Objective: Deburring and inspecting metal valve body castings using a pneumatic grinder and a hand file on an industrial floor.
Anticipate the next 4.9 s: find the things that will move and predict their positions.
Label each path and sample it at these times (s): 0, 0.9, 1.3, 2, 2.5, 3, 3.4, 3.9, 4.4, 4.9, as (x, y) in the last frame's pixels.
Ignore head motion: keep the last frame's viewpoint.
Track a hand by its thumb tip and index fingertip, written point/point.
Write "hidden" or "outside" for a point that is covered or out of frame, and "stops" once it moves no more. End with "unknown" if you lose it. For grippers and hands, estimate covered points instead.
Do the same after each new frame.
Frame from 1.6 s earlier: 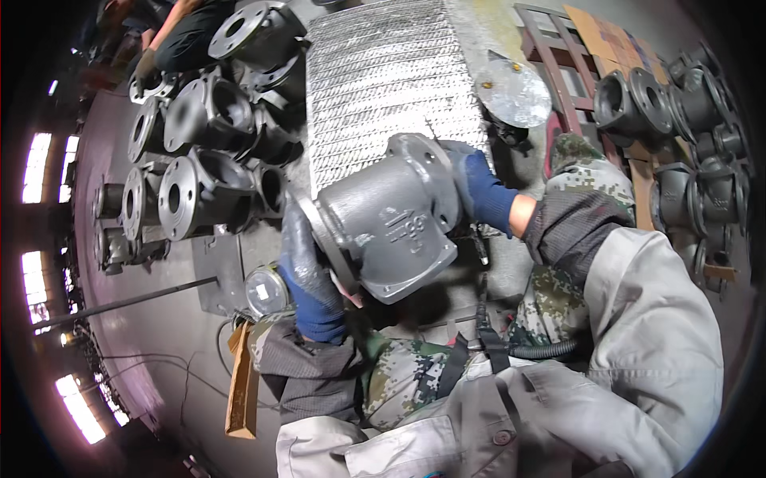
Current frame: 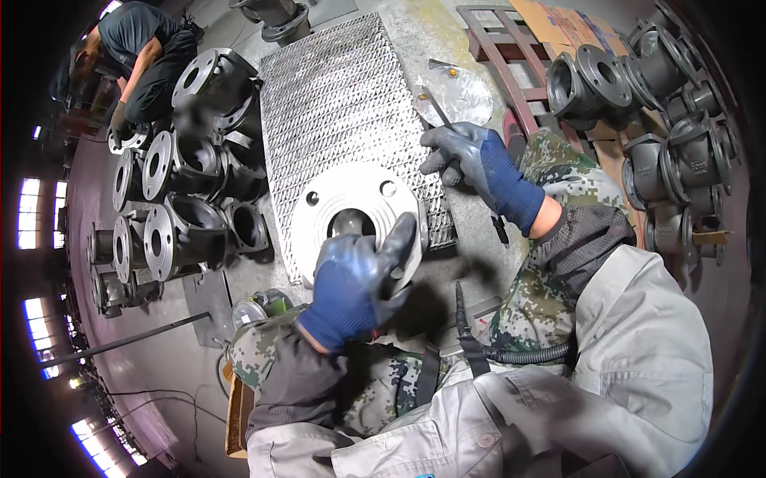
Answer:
gray flanged valve body casting: (356, 229) (345, 253) (330, 255) (347, 214) (327, 230) (330, 245) stops
thin metal hand file: (440, 115) (359, 160) (318, 187) (386, 124) (392, 135) (399, 148) (426, 132) hidden hidden hidden
pneumatic grinder with pink tip and hose: (498, 227) (498, 227) (498, 227) (498, 227) (498, 227) (498, 227) (498, 227) (473, 303) (446, 314) (399, 331)
left hand: (403, 279)/(399, 215) (254, 226)/(311, 209) (242, 251)/(287, 227) (267, 250)/(275, 223) (285, 297)/(269, 272) (355, 339)/(348, 314) (332, 295)/(319, 267) (402, 254)/(386, 218) (398, 247)/(366, 231) (382, 316)/(398, 306)
right hand: (434, 134)/(423, 141) (376, 183)/(370, 198) (349, 211)/(345, 220) (381, 142)/(376, 140) (376, 177)/(368, 177) (399, 175)/(385, 175) (428, 147)/(416, 165) (459, 278)/(466, 279) (454, 283)/(457, 271) (438, 332)/(419, 312)

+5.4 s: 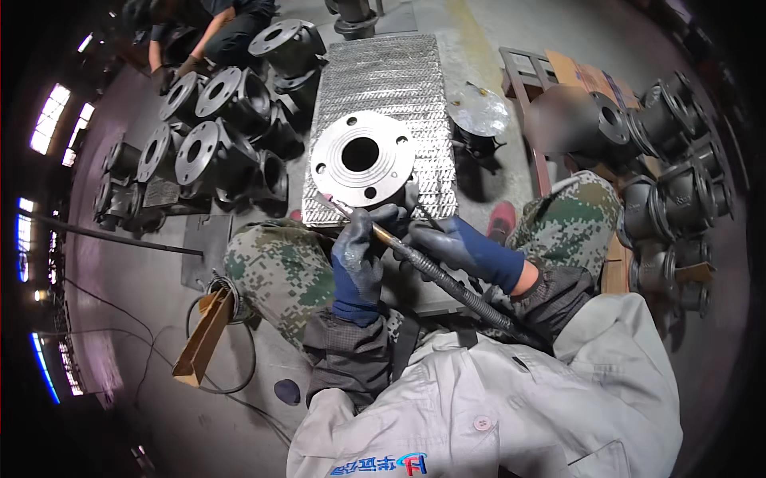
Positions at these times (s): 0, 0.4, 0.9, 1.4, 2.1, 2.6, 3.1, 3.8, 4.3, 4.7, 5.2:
thin metal hand file: (427, 215) (408, 240) (410, 235) (412, 221) (418, 228) (415, 252) (407, 254) (411, 247) (432, 232) (432, 247) (512, 176)
pneumatic grinder with pink tip and hose: (381, 234) (389, 246) (396, 235) (396, 225) (393, 237) (400, 252) (397, 254) (401, 249) (407, 237) (437, 208) (509, 193)
left hand: (359, 218)/(390, 215) (370, 234)/(405, 237) (387, 224)/(418, 237) (386, 214)/(422, 228) (389, 226)/(427, 236) (387, 239)/(423, 244) (380, 243)/(417, 245) (384, 237)/(417, 240) (400, 230)/(440, 233) (432, 205)/(458, 212) (320, 131)/(331, 130)
right hand: (411, 238)/(403, 249) (397, 272)/(400, 299) (399, 258)/(394, 281) (404, 248)/(400, 283) (408, 258)/(407, 291) (410, 271)/(415, 294) (404, 274)/(410, 294) (404, 265)/(410, 291) (419, 257)/(418, 287) (454, 250)/(463, 240) (503, 191)/(503, 211)

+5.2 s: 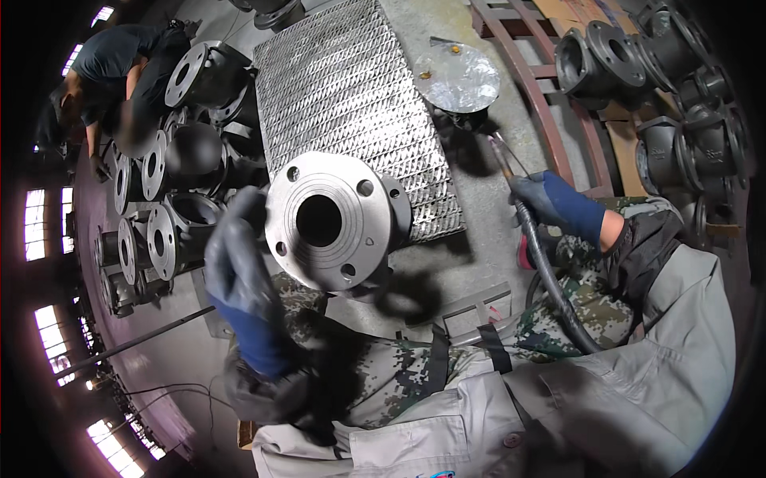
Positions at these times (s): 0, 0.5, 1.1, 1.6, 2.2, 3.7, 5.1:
gray flanged valve body casting: (332, 222) (343, 219) (405, 219) (391, 217) (339, 214) (642, 33) (635, 31)
thin metal hand file: (513, 158) (453, 173) (486, 152) (398, 128) (280, 112) hidden hidden
pneumatic grinder with pink tip and hose: (513, 185) (496, 249) stops
left hand: (237, 229)/(258, 201) (276, 220)/(282, 224) (370, 262)/(368, 258) (317, 251)/(335, 259) (265, 225)/(288, 210) (645, 41)/(649, 12) unknown
right hand: (506, 182)/(510, 203) (446, 194)/(427, 191) (462, 160)/(453, 171) (457, 183)/(435, 177) (309, 147)/(321, 147) (662, 42)/(667, 46) (470, 110)/(471, 109)

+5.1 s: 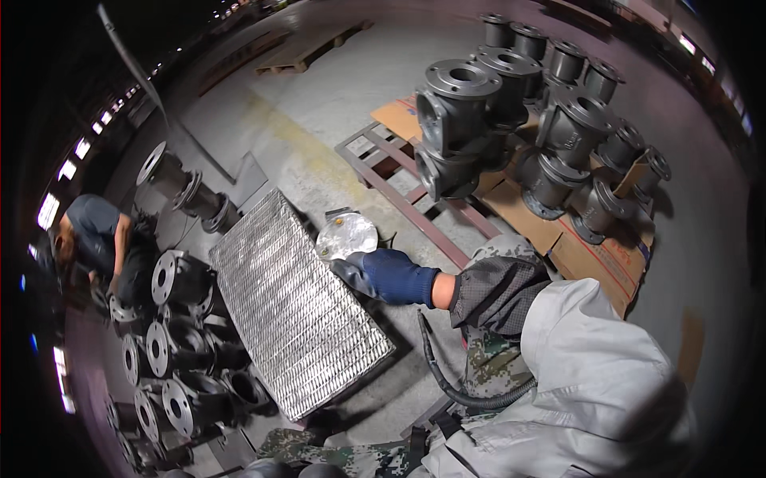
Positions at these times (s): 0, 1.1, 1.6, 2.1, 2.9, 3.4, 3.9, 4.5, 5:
gray flanged valve body casting: (183, 281) (183, 281) (185, 282) (193, 294) (280, 370) (282, 383) stops
thin metal hand file: hidden (314, 289) (319, 276) (313, 267) hidden hidden (380, 314) (342, 360) (325, 353)
pneumatic grinder with pink tip and hose: (427, 341) (427, 341) (427, 341) (427, 341) (427, 341) (435, 337) (381, 338) (338, 370) (326, 359)
left hand: outside (250, 345)/(245, 335) (178, 267)/(169, 267) (183, 288)/(177, 287) (304, 367)/(253, 357) (361, 410)/(355, 395) (335, 370)/(359, 359) (318, 363)/(353, 356) (311, 357)/(334, 345)
right hand: (345, 273)/(352, 268) (326, 304)/(313, 298) (319, 287)/(318, 286) (314, 274)/(310, 275) (362, 308)/(371, 319) (426, 341)/(433, 341) (376, 340)/(377, 340) (349, 387)/(359, 394) (337, 368)/(341, 370)

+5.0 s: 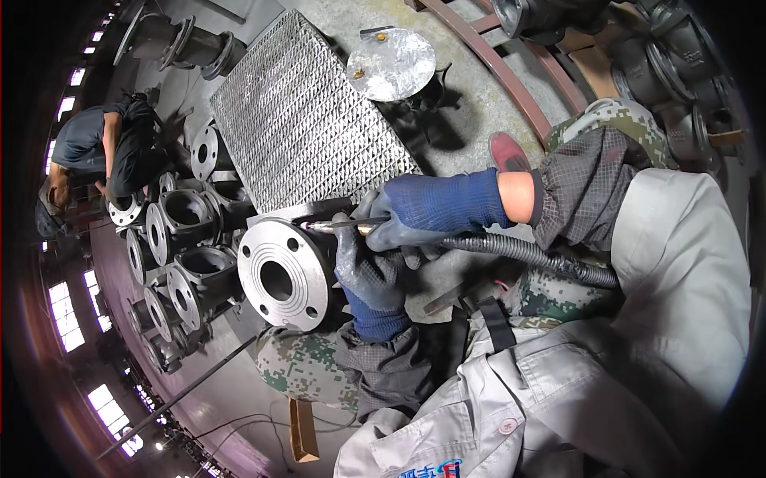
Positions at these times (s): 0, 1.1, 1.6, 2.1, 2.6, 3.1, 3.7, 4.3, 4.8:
thin metal hand file: (357, 222) (336, 225) (344, 246) (351, 259) (345, 253) (351, 264) (343, 254) (352, 247) (413, 229)
pneumatic grinder with pink tip and hose: (357, 228) (345, 230) (348, 238) (350, 243) (349, 243) (350, 245) (348, 238) (348, 234) (369, 228)
left hand: (335, 227)/(368, 206) (321, 225)/(350, 204) (325, 240)/(353, 213) (332, 235)/(362, 217) (328, 235)/(361, 215) (327, 235)/(359, 216) (317, 231)/(358, 209) (332, 229)/(360, 203) (390, 212)/(426, 199)
right hand: (374, 247)/(378, 246) (358, 247)/(358, 248) (363, 260)/(375, 258) (375, 266)/(367, 254) (367, 267)/(372, 258) (374, 268)/(368, 253) (369, 262)/(374, 250) (368, 256)/(373, 245) (415, 241)/(433, 237)

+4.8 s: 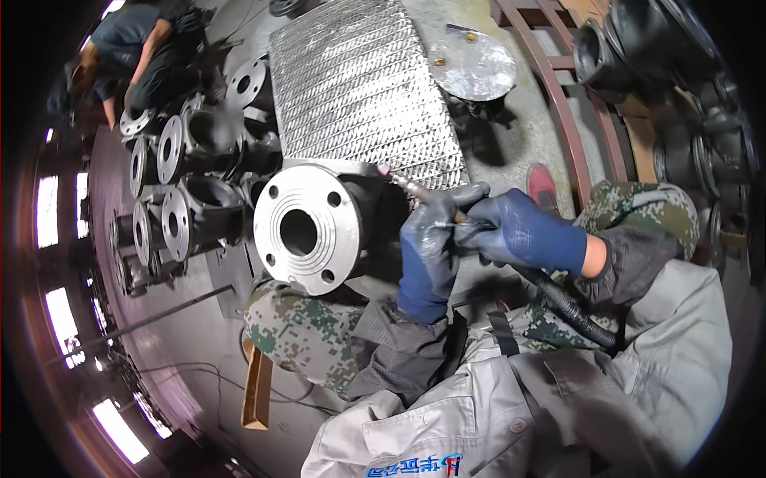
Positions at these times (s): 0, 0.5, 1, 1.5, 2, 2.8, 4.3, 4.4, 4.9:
gray flanged valve body casting: (321, 225) (321, 225) (325, 225) (376, 202) (385, 212) (378, 241) (362, 209) (363, 208) (353, 212)
thin metal hand file: (457, 225) (503, 162) (465, 118) (458, 118) (450, 119) (367, 146) (551, 64) (552, 64) (538, 76)
pneumatic grinder with pink tip and hose: (443, 208) (470, 194) (448, 262) (448, 262) (448, 262) (448, 262) hidden hidden hidden
left hand: (447, 201)/(478, 200) (410, 247)/(402, 210) (269, 218)/(287, 220) (326, 198)/(341, 195) (393, 268)/(366, 221) (352, 265)/(351, 253) (363, 220)/(364, 203) (363, 221)/(358, 201) (360, 229)/(351, 200)
right hand: (458, 237)/(471, 238) (493, 190)/(494, 204) (456, 141)/(449, 144) (412, 121)/(405, 115) (425, 139)/(420, 142) (384, 165)/(384, 174) (457, 196)/(461, 186) (461, 200)/(461, 189) (448, 209)/(447, 200)

